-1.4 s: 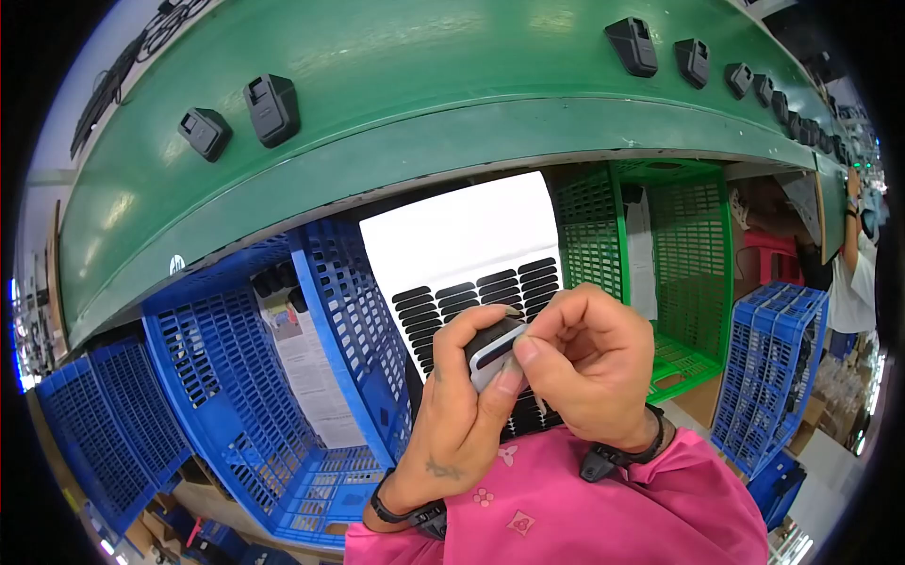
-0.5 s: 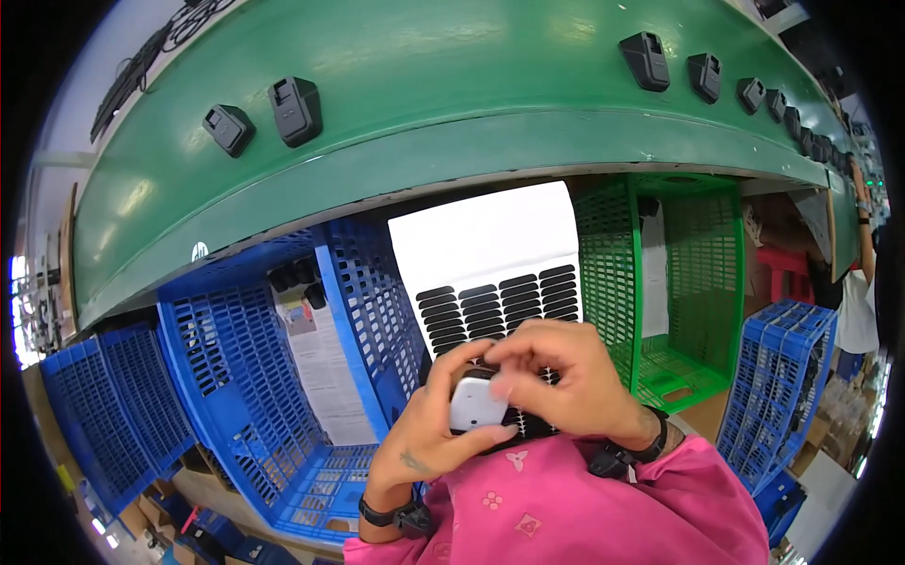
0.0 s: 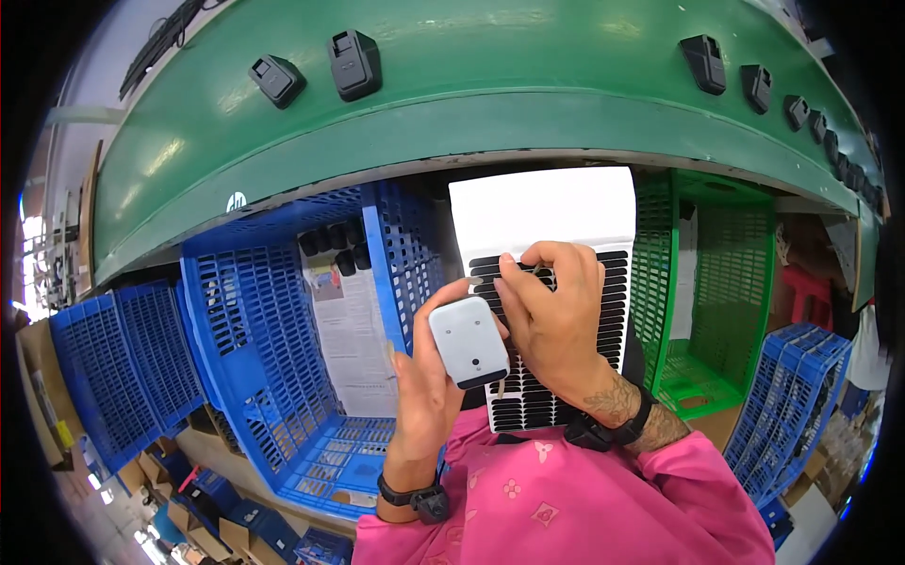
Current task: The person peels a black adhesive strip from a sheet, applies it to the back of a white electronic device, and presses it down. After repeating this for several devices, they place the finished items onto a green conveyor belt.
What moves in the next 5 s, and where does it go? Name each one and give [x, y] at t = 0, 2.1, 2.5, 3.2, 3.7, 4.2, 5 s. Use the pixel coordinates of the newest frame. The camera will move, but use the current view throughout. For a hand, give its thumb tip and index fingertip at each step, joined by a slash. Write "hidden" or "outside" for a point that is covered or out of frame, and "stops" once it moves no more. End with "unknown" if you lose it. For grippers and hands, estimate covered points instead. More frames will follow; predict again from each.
black charger with white base: [468, 342] [578, 372] [574, 370] [564, 359] [524, 356] [300, 293] hidden
black adhesive strip: [482, 379] hidden hidden hidden [520, 403] hidden hidden
black adhesive strip: hidden [596, 361] [593, 357] [569, 336] hidden hidden hidden
left hand: [382, 350]/[464, 285] [610, 402]/[582, 315] [607, 401]/[582, 315] [593, 380]/[557, 293] [557, 423]/[481, 289] [317, 290]/[302, 289] [346, 273]/[347, 274]
right hand: [512, 285]/[515, 258] [627, 361]/[637, 349] [625, 356]/[635, 345] [640, 310]/[611, 311] [533, 305]/[531, 322] [657, 183]/[662, 208] [748, 176]/[726, 173]

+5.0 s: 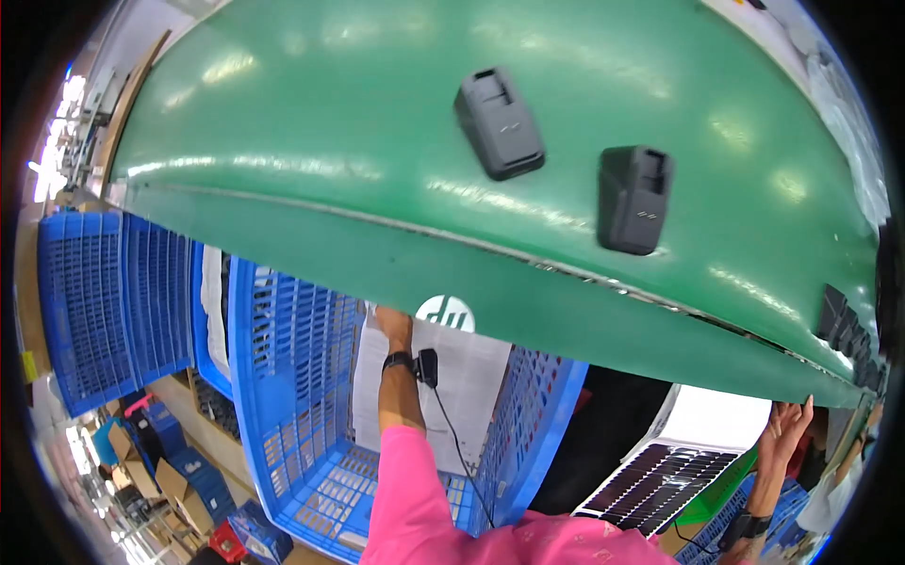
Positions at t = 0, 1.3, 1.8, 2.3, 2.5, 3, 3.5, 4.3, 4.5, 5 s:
black charger with white base: [499, 124] [472, 91] [688, 472] [677, 508] [677, 509] [674, 509] [673, 510] [665, 503] [668, 501] [636, 524]
black adhesive strip: hidden hidden hidden [712, 540] [713, 535] [706, 531] [708, 531] [693, 505] [694, 502] [669, 518]
left hand: [411, 295]/[410, 296] [490, 82]/[388, 21] [708, 495]/[720, 425] [704, 537]/[711, 492] [702, 533]/[713, 494] [699, 534]/[708, 494] [699, 534]/[706, 494] [699, 522]/[698, 482] [703, 516]/[701, 476] [655, 555]/[674, 488]
right hand: [811, 401]/[800, 391] [720, 469]/[736, 456] [712, 460]/[722, 456] [725, 544]/[730, 538] [725, 539]/[729, 532] [720, 532]/[725, 526] [723, 532]/[726, 527] [722, 509]/[726, 506] [711, 510]/[707, 506] [673, 526]/[679, 513]

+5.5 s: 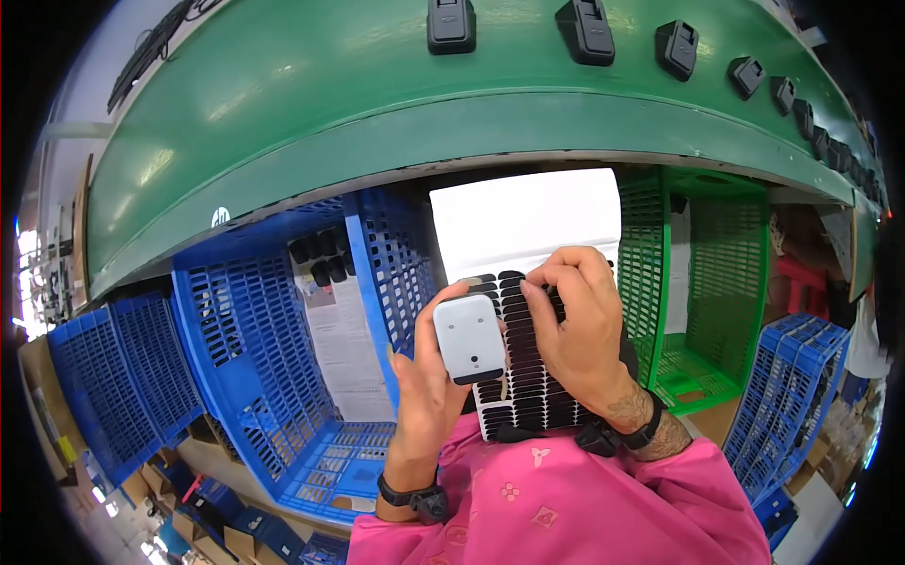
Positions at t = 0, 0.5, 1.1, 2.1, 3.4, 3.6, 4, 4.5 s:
black charger with white base: [470, 338] [506, 357] [517, 347] [563, 366] [553, 361] [552, 359] [543, 353] [549, 360]
black adhesive strip: hidden hidden [572, 336] [572, 359] [561, 356] [559, 353] [550, 349] [551, 339]
left hand: [393, 354]/[459, 284] [519, 379]/[513, 310] [545, 370]/[507, 294] [586, 387]/[561, 308] [577, 383]/[556, 309] [572, 382]/[554, 309] [565, 375]/[539, 305] [563, 372]/[524, 286]
right hand: [538, 287]/[544, 277] [546, 315]/[552, 302] [613, 332]/[607, 323] [613, 355]/[613, 348] [597, 349]/[606, 346] [594, 346]/[602, 343] [585, 339]/[595, 336] [607, 307]/[571, 312]

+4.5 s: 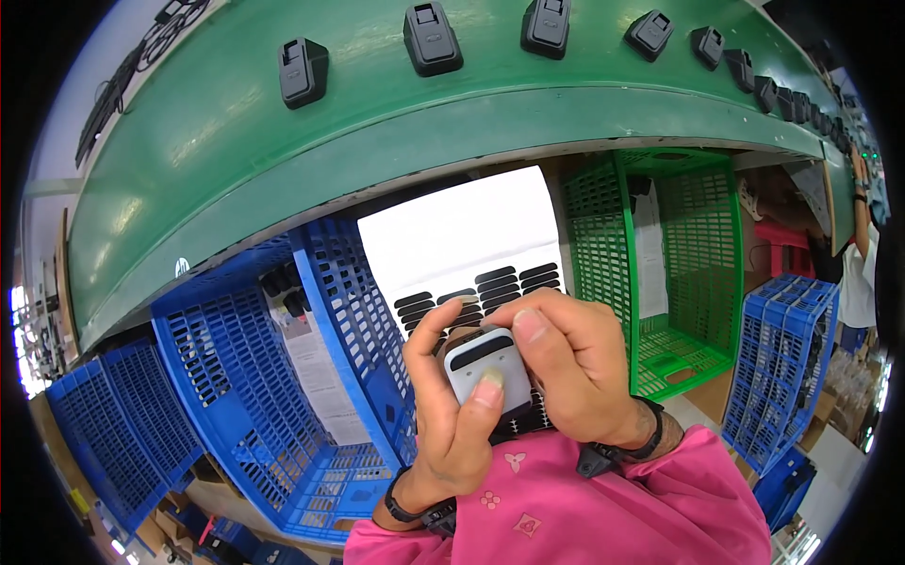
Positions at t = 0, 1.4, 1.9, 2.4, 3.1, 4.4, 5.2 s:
black charger with white base: [486, 371] [285, 324] [285, 319] stops
black charger with white base: [301, 72] [301, 72] [301, 72] [301, 72] [343, 211] [515, 368] [511, 369]
left hand: [494, 384]/[452, 302] [294, 322]/[283, 327] [304, 325]/[301, 323] [214, 305]/[220, 303] [319, 194]/[329, 153] [530, 380]/[512, 326] [528, 379]/[512, 328]
right hand: [531, 314]/[500, 321] [305, 280]/[232, 241] [289, 270]/[253, 252] [283, 282]/[227, 250] [517, 295]/[525, 263] [545, 358]/[547, 346] [536, 358]/[541, 343]

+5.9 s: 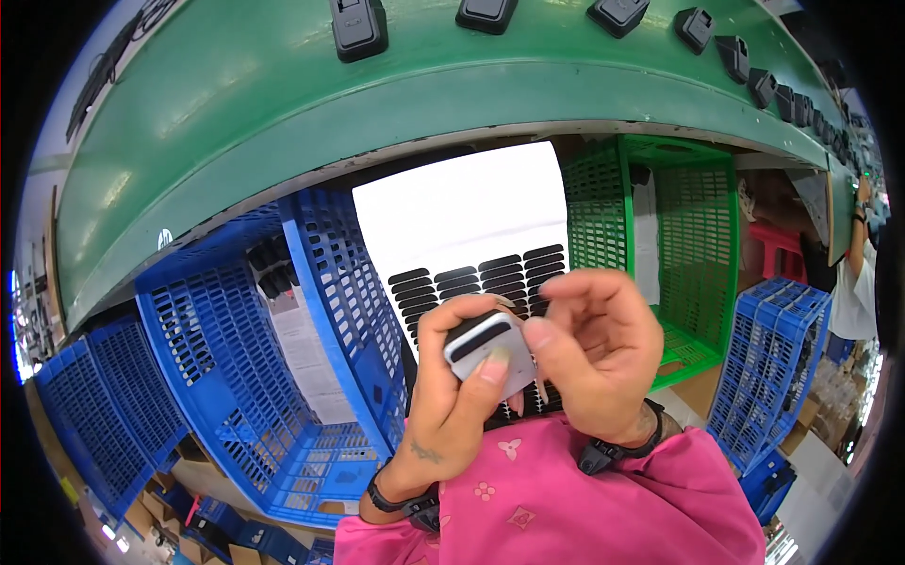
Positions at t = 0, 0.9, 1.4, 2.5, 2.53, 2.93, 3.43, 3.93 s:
black charger with white base: [489, 355] [491, 375] [495, 372] [379, 341] [380, 344] [400, 395] [440, 386] [471, 365]
black adhesive strip: [479, 340] [470, 365] [472, 362] hidden hidden hidden hidden hidden
left hand: [503, 359]/[485, 296] [506, 375]/[488, 310] [501, 373]/[502, 318] [402, 350]/[385, 299] [403, 353]/[383, 300] [437, 416]/[414, 341] [478, 413]/[457, 333] [505, 382]/[457, 314]
right hand: [542, 323]/[552, 300] [511, 395]/[533, 371] [512, 397]/[538, 369] [438, 295]/[439, 278] [437, 296]/[439, 283] [454, 343]/[460, 331] [490, 306]/[490, 301] [563, 343]/[569, 325]

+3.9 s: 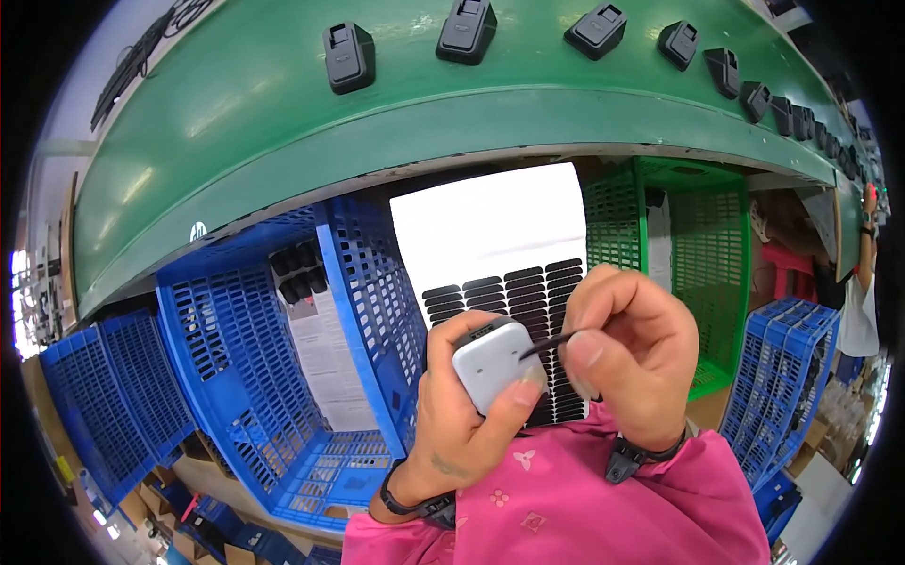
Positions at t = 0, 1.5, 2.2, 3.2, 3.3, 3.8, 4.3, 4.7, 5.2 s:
black charger with white base: [498, 364] [519, 359] [511, 359] [474, 377] [450, 377] [384, 292] [399, 287] [402, 285] hidden
black adhesive strip: hidden hidden hidden [486, 411] [462, 403] hidden hidden hidden hidden
black adhesive strip: [546, 345] [518, 358] [506, 343] hidden hidden hidden hidden hidden hidden
left hand: [530, 380]/[488, 316] [541, 374]/[510, 313] [519, 365]/[498, 313] [471, 399]/[465, 358] [455, 402]/[421, 343] [390, 291]/[377, 295] [413, 287]/[400, 287] [412, 293]/[401, 289] [304, 171]/[275, 155]
right hand: [587, 338]/[592, 324] [551, 353]/[564, 347] [557, 324]/[560, 298] [476, 309]/[475, 331] [463, 320]/[455, 338] [718, 201]/[709, 213] [706, 302]/[707, 316] [685, 313]/[684, 320] [652, 282]/[653, 292]

